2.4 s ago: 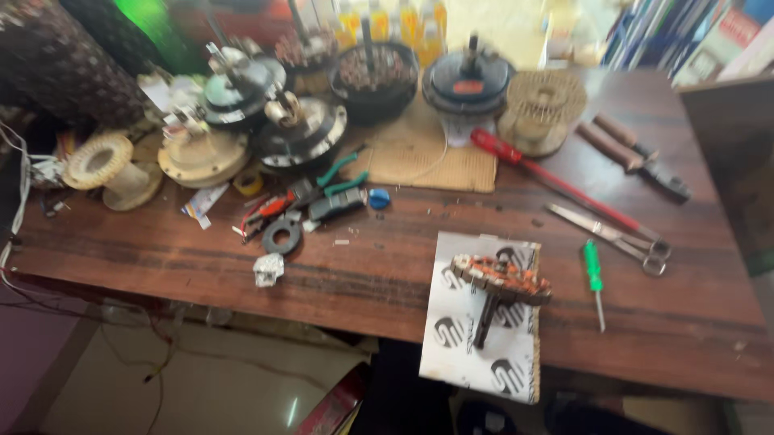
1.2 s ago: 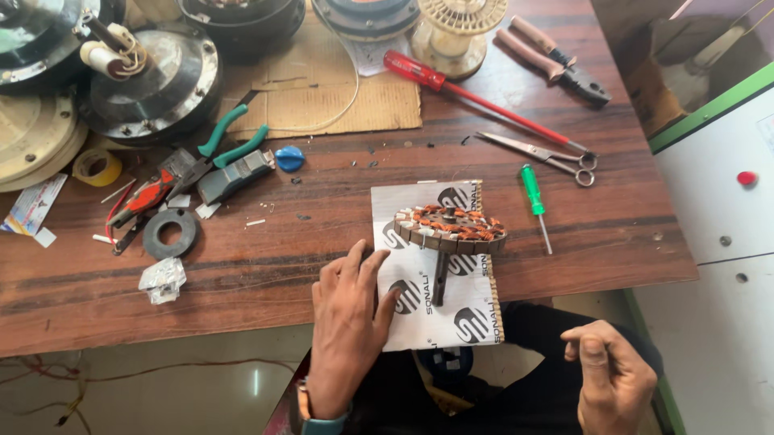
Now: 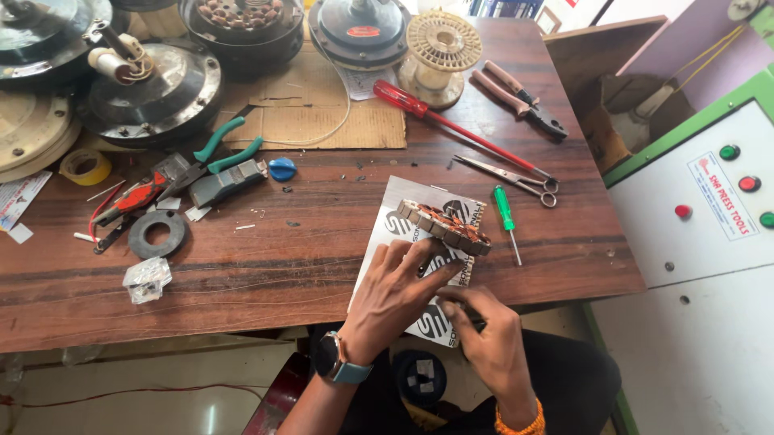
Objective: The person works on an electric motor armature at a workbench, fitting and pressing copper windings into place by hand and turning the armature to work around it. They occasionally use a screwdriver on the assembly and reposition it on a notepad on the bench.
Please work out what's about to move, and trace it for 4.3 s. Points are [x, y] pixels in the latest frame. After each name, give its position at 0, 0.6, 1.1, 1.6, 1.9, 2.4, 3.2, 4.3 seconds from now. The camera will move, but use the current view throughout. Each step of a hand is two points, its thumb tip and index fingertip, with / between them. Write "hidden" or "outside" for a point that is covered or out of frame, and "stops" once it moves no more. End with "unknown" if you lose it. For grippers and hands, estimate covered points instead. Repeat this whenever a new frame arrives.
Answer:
motor armature with copper windings and shaft: [444, 228] [443, 227] [445, 228] [446, 228] [448, 229] [465, 236] [455, 235] [455, 232]
left hand: [431, 286]/[456, 265] [432, 252]/[436, 247] [444, 265]/[442, 271] [442, 255]/[437, 265] [440, 248]/[435, 256] [469, 264]/[489, 231] [447, 277]/[457, 267] [462, 269]/[470, 232]
right hand: [445, 305]/[447, 292] [477, 222]/[476, 216] [490, 198]/[495, 200] [492, 182]/[497, 187] [494, 181]/[497, 188] [538, 198]/[531, 202] [454, 283]/[451, 285] [506, 249]/[500, 243]

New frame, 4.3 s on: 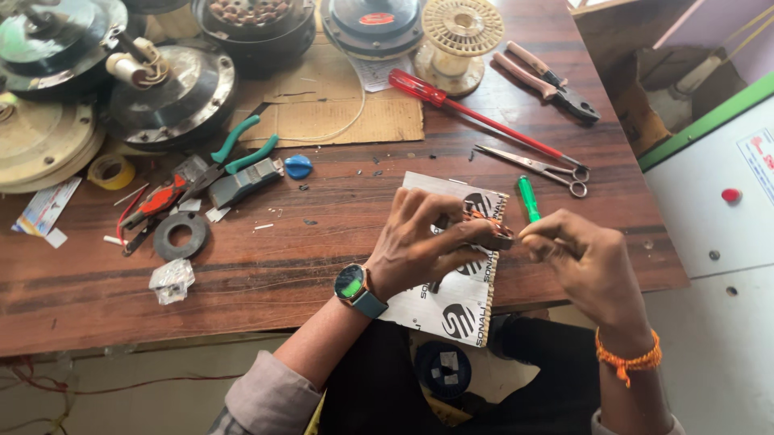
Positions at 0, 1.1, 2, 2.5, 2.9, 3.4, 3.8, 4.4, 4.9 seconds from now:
left hand: [482, 264]/[490, 227] [470, 257]/[494, 250] [466, 248]/[459, 230] [480, 247]/[483, 217] [475, 253]/[500, 238] [472, 243]/[458, 239] [472, 233]/[459, 231] [466, 239]/[481, 222] [458, 229]/[485, 210]
right hand: [529, 242]/[523, 236] [477, 275]/[477, 263] [477, 192]/[477, 185] [497, 244]/[497, 230] [481, 258]/[484, 250] [486, 269]/[489, 258] [484, 205]/[480, 197] [504, 186]/[504, 177] [522, 245]/[515, 234]

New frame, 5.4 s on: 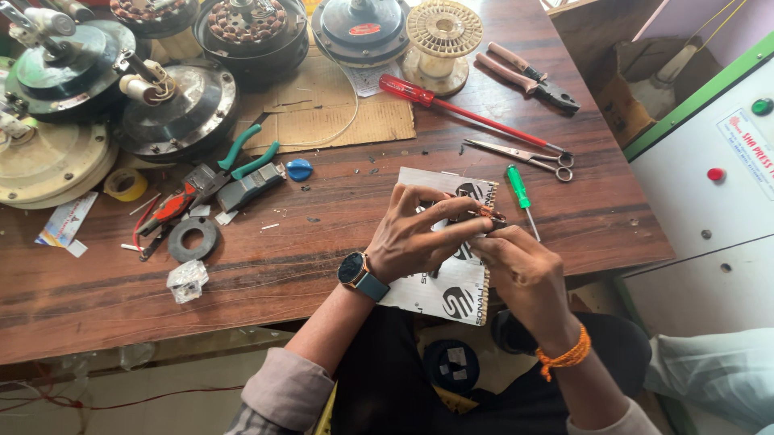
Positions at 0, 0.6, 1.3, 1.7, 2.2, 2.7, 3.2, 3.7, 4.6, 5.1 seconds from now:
left hand: [466, 238]/[486, 224] [459, 224]/[443, 225] [481, 234]/[482, 202] [471, 237]/[482, 214] [470, 244]/[483, 244] [472, 227]/[457, 219] [468, 235]/[453, 240] [483, 234]/[468, 219] [475, 240]/[479, 204] [467, 238]/[473, 201]
right hand: [476, 249]/[473, 237] [472, 210]/[478, 203] [503, 224]/[501, 214] [476, 240]/[475, 231] [463, 276]/[465, 268] [477, 207]/[478, 198] [493, 207]/[495, 199] [495, 205]/[495, 199] [512, 206]/[511, 198] [468, 258]/[468, 250]

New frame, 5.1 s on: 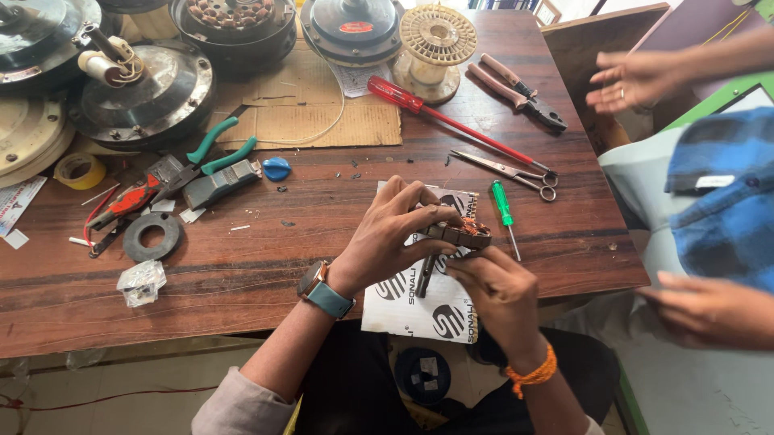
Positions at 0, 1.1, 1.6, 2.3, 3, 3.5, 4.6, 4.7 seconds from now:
motor armature with copper windings and shaft: [456, 232] [442, 222] [436, 225] [443, 222] [455, 221] [453, 227] [440, 218] [437, 217]
left hand: [449, 251]/[458, 214] [423, 254]/[446, 254] [413, 256]/[439, 253] [425, 245]/[414, 238] [434, 235]/[424, 227] [446, 243]/[458, 218] [440, 258]/[438, 249] [444, 259]/[438, 248]
right hand: [449, 271]/[449, 263] [407, 285]/[409, 276] [406, 306]/[405, 298] [425, 301]/[425, 294] [465, 180]/[465, 183] [500, 249]/[496, 238] [459, 260]/[462, 251] [462, 241]/[465, 231]

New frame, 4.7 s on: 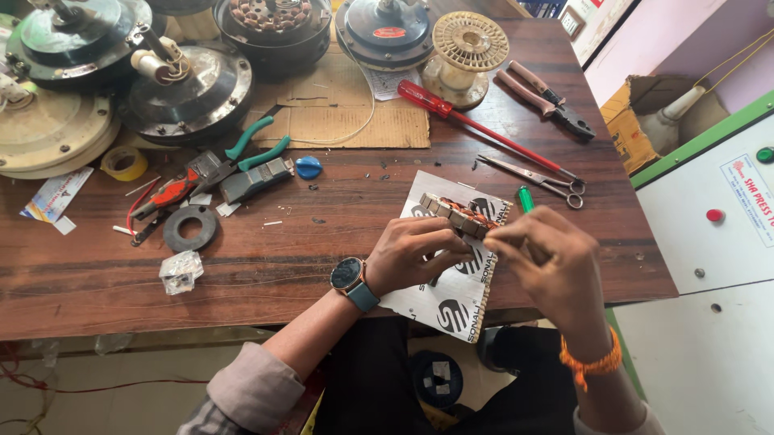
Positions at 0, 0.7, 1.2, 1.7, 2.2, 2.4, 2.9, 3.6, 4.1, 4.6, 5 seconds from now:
motor armature with copper windings and shaft: [463, 220] [480, 225] [486, 229] [487, 233] [482, 230] [488, 235] [467, 220] [487, 233] [487, 237] [479, 227] [481, 226]
left hand: [468, 262]/[463, 251] [474, 260]/[463, 219] [477, 251]/[471, 212] [493, 254]/[515, 193] [476, 251]/[500, 228] [467, 267]/[494, 262] [475, 250]/[461, 238] [493, 261]/[505, 224] [489, 259]/[503, 224] [479, 269]/[498, 267] [477, 261]/[494, 264]
right hand: [488, 244]/[491, 235] [491, 211]/[493, 208] [497, 211]/[499, 210] [518, 215]/[519, 211] [474, 261]/[479, 258] [456, 288]/[462, 282] [490, 229]/[496, 224] [530, 213]/[532, 207] [511, 278]/[505, 268] [476, 289]/[479, 280] [478, 288]/[477, 279]

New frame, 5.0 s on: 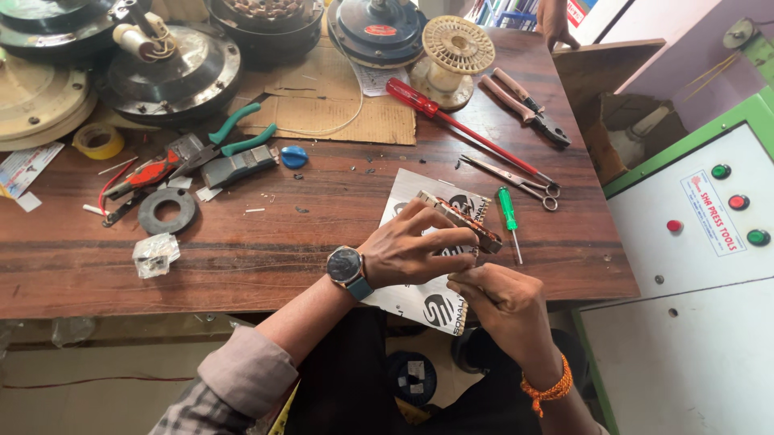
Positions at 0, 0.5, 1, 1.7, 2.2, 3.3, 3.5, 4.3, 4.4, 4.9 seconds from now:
motor armature with copper windings and shaft: [461, 224] [457, 218] [472, 218] [465, 229] [459, 227] [450, 227] [447, 227] [446, 225] stops
left hand: [455, 258]/[471, 261] [452, 234]/[447, 227] [459, 238]/[454, 226] [475, 253]/[479, 225] [447, 240]/[482, 237] [428, 244]/[437, 222] [429, 236]/[433, 219] [422, 232]/[426, 213] [421, 231]/[424, 212] [401, 220]/[405, 199]
right hand: [455, 284]/[455, 275] [466, 208]/[469, 204] [479, 202]/[480, 201] [497, 249]/[494, 236] [464, 255]/[466, 245] [434, 280]/[431, 269] [432, 275]/[430, 267] [430, 268]/[431, 261] [430, 268]/[429, 260] [436, 270]/[432, 259]

